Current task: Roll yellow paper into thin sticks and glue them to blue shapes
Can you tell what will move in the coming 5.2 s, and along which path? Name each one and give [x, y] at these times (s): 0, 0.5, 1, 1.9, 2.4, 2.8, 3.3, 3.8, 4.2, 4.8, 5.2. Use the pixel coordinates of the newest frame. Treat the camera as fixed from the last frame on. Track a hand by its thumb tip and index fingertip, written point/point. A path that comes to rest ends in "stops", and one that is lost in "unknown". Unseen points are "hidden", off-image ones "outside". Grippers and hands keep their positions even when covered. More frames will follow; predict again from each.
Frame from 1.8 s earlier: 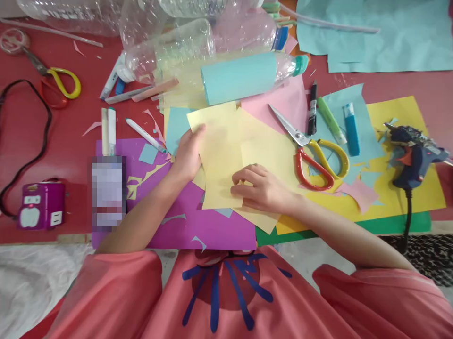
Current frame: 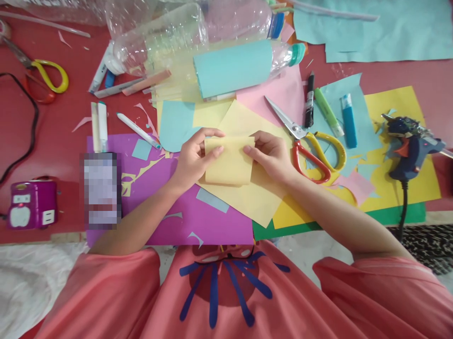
small pale yellow paper: [229, 160] [229, 161] [230, 161] [231, 161] [231, 162] [231, 174] [232, 173] [229, 173] [236, 143] [235, 134] [237, 130]
left hand: [227, 149]/[223, 140] [225, 148]/[223, 139] [224, 147]/[227, 142] [226, 147]/[228, 142] [224, 145]/[228, 143] [228, 158]/[235, 155] [227, 152]/[231, 151] [226, 157]/[231, 141] [217, 147]/[213, 128] [213, 137]/[202, 122] [211, 138]/[202, 131]
right hand: [243, 147]/[248, 149] [241, 146]/[256, 155] [241, 146]/[258, 157] [245, 143]/[260, 159] [245, 142]/[260, 159] [236, 156]/[243, 163] [239, 157]/[241, 164] [240, 157]/[245, 165] [259, 134]/[264, 145] [256, 133]/[263, 147] [259, 130]/[264, 145]

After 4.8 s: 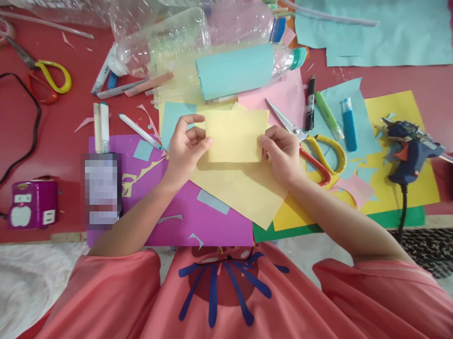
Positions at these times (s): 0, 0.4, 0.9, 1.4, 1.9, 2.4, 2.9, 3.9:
small pale yellow paper: [236, 136] [239, 132] [240, 130] [242, 128] [244, 130] [245, 131] [245, 131] [240, 136]
left hand: [215, 138]/[204, 123] [213, 140]/[203, 133] [216, 138]/[217, 137] [216, 142]/[221, 131] [221, 150]/[221, 124] [228, 159]/[225, 118] [230, 166]/[226, 116] [214, 141]/[213, 128]
right hand: [257, 136]/[264, 149] [261, 133]/[266, 147] [261, 130]/[266, 145] [263, 129]/[268, 144] [266, 128]/[269, 141] [267, 126]/[269, 139] [268, 124]/[272, 139] [264, 129]/[268, 141]

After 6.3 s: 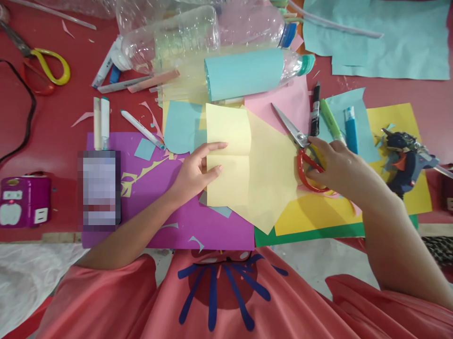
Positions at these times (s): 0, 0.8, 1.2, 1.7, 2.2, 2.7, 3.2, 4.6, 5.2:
small pale yellow paper: [228, 155] [228, 153] [228, 151] [236, 152] [235, 152] [234, 153] [235, 153] [239, 151] [235, 152]
large scissors with red and yellow handles: [307, 146] [326, 167] [325, 171] [314, 172] [310, 172] [311, 171] [311, 170] [295, 172] [296, 170]
right hand: [306, 167]/[307, 141] [318, 179]/[318, 164] [314, 184]/[309, 168] [301, 185]/[298, 168] [297, 185]/[293, 168] [300, 185]/[294, 168] [301, 183]/[298, 166] [283, 188]/[280, 170] [286, 186]/[282, 170]

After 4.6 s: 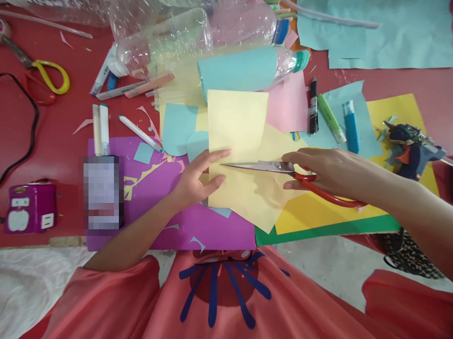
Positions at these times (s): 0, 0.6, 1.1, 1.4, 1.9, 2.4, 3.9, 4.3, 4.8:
small pale yellow paper: [236, 151] [232, 152] [233, 153] [234, 152] [233, 151] [217, 125] [228, 169] [230, 159] [231, 165]
large scissors with red and yellow handles: [292, 169] [293, 168] [285, 170] [284, 170] [285, 170] [310, 152] stops
left hand: [225, 176]/[230, 153] [225, 176]/[230, 152] [226, 177]/[232, 154] [226, 176]/[234, 154] [223, 175]/[232, 151] [217, 159]/[221, 148] [221, 163]/[215, 155] [220, 162]/[225, 157] [217, 166]/[228, 164]
right hand: [281, 186]/[279, 168] [284, 185]/[281, 168] [274, 188]/[274, 171] [272, 185]/[274, 170] [273, 186]/[276, 171] [304, 161]/[306, 151] [236, 163]/[242, 157] [238, 163]/[233, 162] [234, 167]/[227, 165]

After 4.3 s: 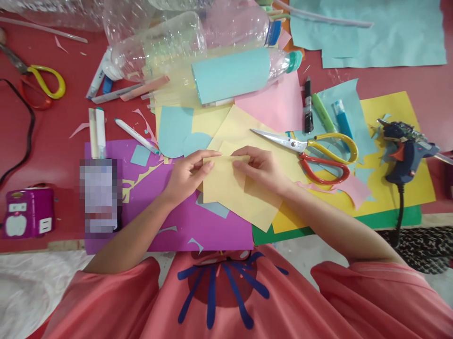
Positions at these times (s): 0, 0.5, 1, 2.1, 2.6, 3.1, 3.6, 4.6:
small pale yellow paper: [226, 160] [227, 166] [225, 168] [226, 169] [225, 163] [225, 158] [225, 159] [225, 168]
left hand: [215, 163]/[221, 159] [213, 168]/[224, 166] [224, 177]/[222, 154] [224, 171]/[226, 170] [219, 165]/[221, 163] [214, 159]/[217, 157] [211, 158]/[216, 157] [220, 171]/[225, 170]
right hand: [233, 164]/[229, 163] [229, 168]/[223, 166] [229, 170]/[225, 167] [230, 170]/[225, 174] [234, 164]/[228, 166] [238, 158]/[234, 161] [238, 160]/[234, 162] [229, 169]/[228, 173]

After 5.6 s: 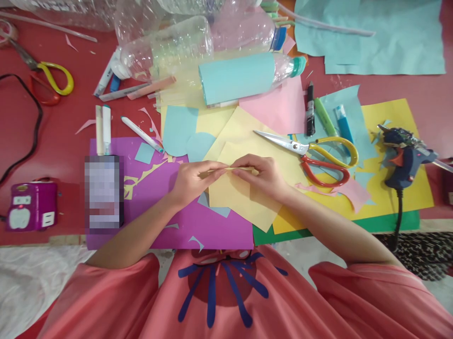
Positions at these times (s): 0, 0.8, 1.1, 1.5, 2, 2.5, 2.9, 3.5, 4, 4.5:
small pale yellow paper: [228, 169] [229, 168] [229, 167] [229, 166] [230, 166] [230, 167] [227, 163] stops
left hand: [225, 171]/[230, 170] [226, 170]/[229, 169] [225, 170]/[229, 168] [226, 169]/[228, 166] [227, 169]/[228, 168] [228, 169]/[224, 172] [225, 165]/[224, 166] [222, 165]/[224, 158] [220, 163]/[221, 161] [224, 166]/[226, 163]
right hand: [232, 170]/[229, 172] [232, 171]/[232, 172] [231, 172]/[231, 169] [231, 169]/[229, 170] [233, 168]/[231, 172] [233, 168]/[235, 174] [234, 166]/[231, 170] [235, 164]/[229, 160] [236, 165]/[230, 163] [234, 167]/[229, 166]

